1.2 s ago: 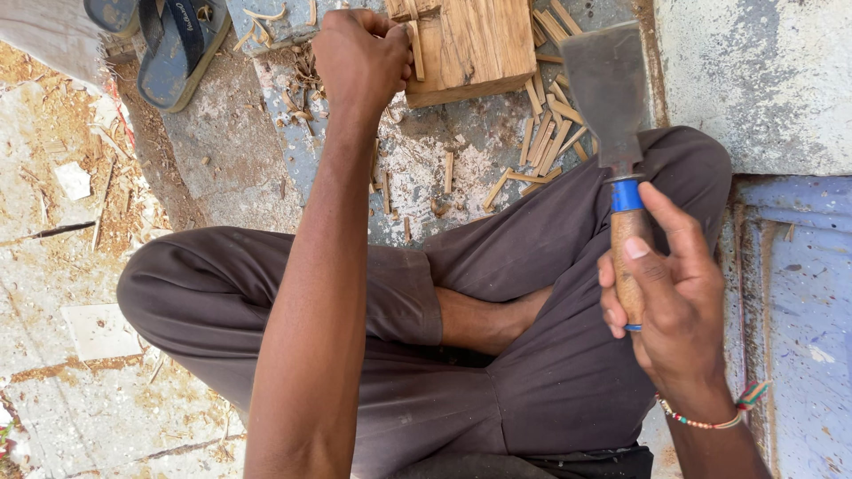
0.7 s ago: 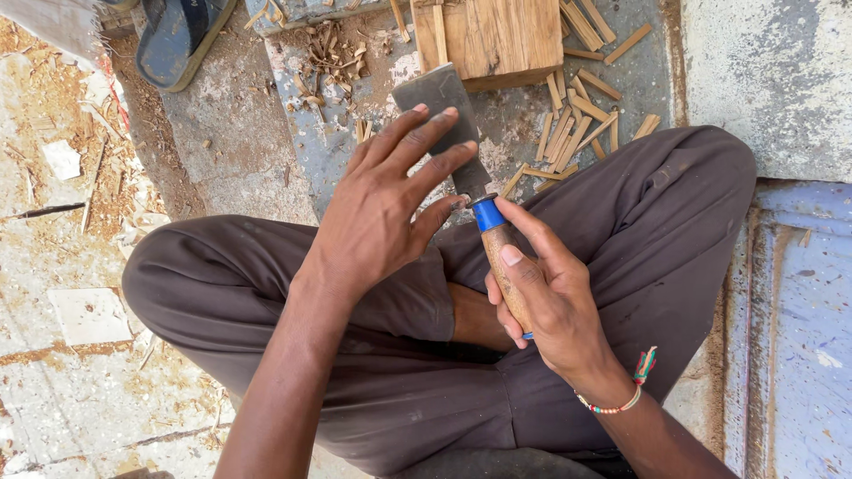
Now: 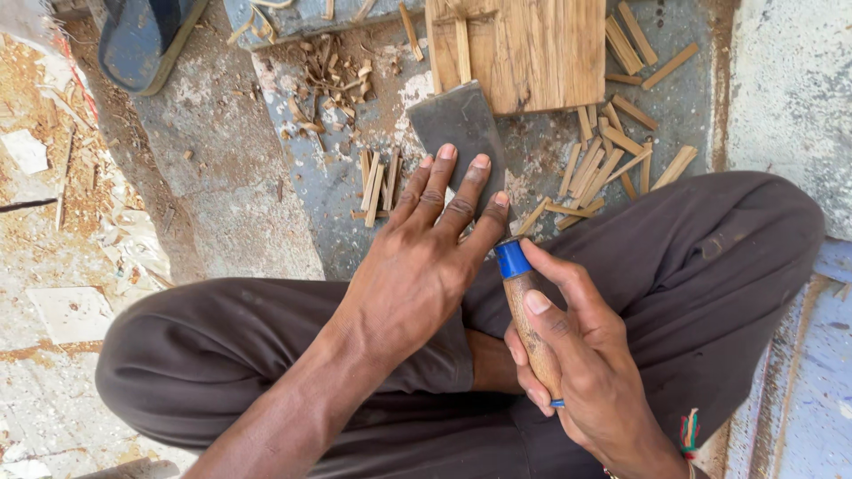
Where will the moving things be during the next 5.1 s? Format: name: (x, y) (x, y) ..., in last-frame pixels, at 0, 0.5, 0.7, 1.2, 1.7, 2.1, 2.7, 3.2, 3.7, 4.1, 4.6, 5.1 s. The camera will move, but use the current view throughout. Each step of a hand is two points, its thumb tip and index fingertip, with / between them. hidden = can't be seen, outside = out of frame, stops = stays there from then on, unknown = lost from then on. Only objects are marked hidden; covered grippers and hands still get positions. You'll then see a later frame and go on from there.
wide chisel with wooden handle and blue collar: (507, 243) (505, 163) (618, 214) (736, 233) (722, 233) (728, 237) (539, 252) (500, 239) (498, 230) (513, 161) (745, 237) (739, 223)
small thin wooden stick: (463, 51) (463, 51) (463, 51) outside (395, 40) (445, 10) (460, 48) (460, 48) (460, 48) (462, 47) (466, 46) (438, 96)
left hand: (460, 245)/(488, 201) (460, 139)/(487, 93) (457, 172)/(454, 134) (459, 32)/outside (379, 68)/(371, 35) (435, 34)/(424, 29) (470, 233)/(473, 165) (478, 242)/(498, 191) (452, 231)/(491, 180) (474, 151)/(483, 93) (477, 71)/(451, 37) (422, 111)/(430, 88)
right hand: (540, 296)/(520, 247) (537, 215)/(522, 158) (647, 280)/(634, 211) (754, 302)/(748, 238) (750, 297)/(734, 231) (751, 304)/(737, 238) (565, 313)/(553, 250) (526, 294)/(512, 235) (523, 272)/(508, 222) (552, 210)/(529, 155) (762, 295)/(759, 234) (758, 287)/(753, 231)

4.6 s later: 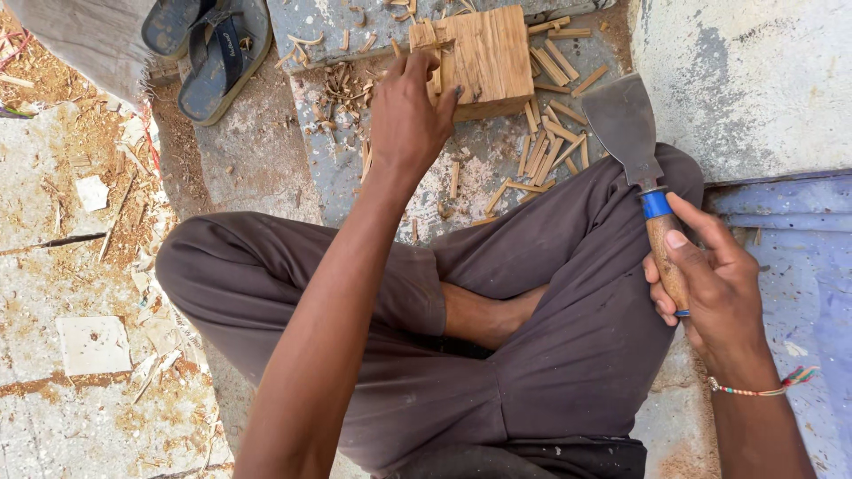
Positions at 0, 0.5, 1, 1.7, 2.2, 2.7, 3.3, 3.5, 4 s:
wide chisel with wooden handle and blue collar: (651, 193) (651, 190) (663, 192) (662, 184) stops
small thin wooden stick: (437, 73) (418, 102) (421, 100) (420, 98) (416, 106) (416, 107) (396, 89) stops
left hand: (447, 93)/(429, 71) (407, 116)/(414, 103) (427, 102)/(432, 57) (421, 102)/(424, 51) (429, 111)/(422, 78) (398, 82)/(415, 69) (374, 75)/(402, 72) stops
right hand: (668, 232)/(665, 194) (671, 233)/(666, 198) (687, 233)/(681, 201) (686, 222)/(680, 190) stops

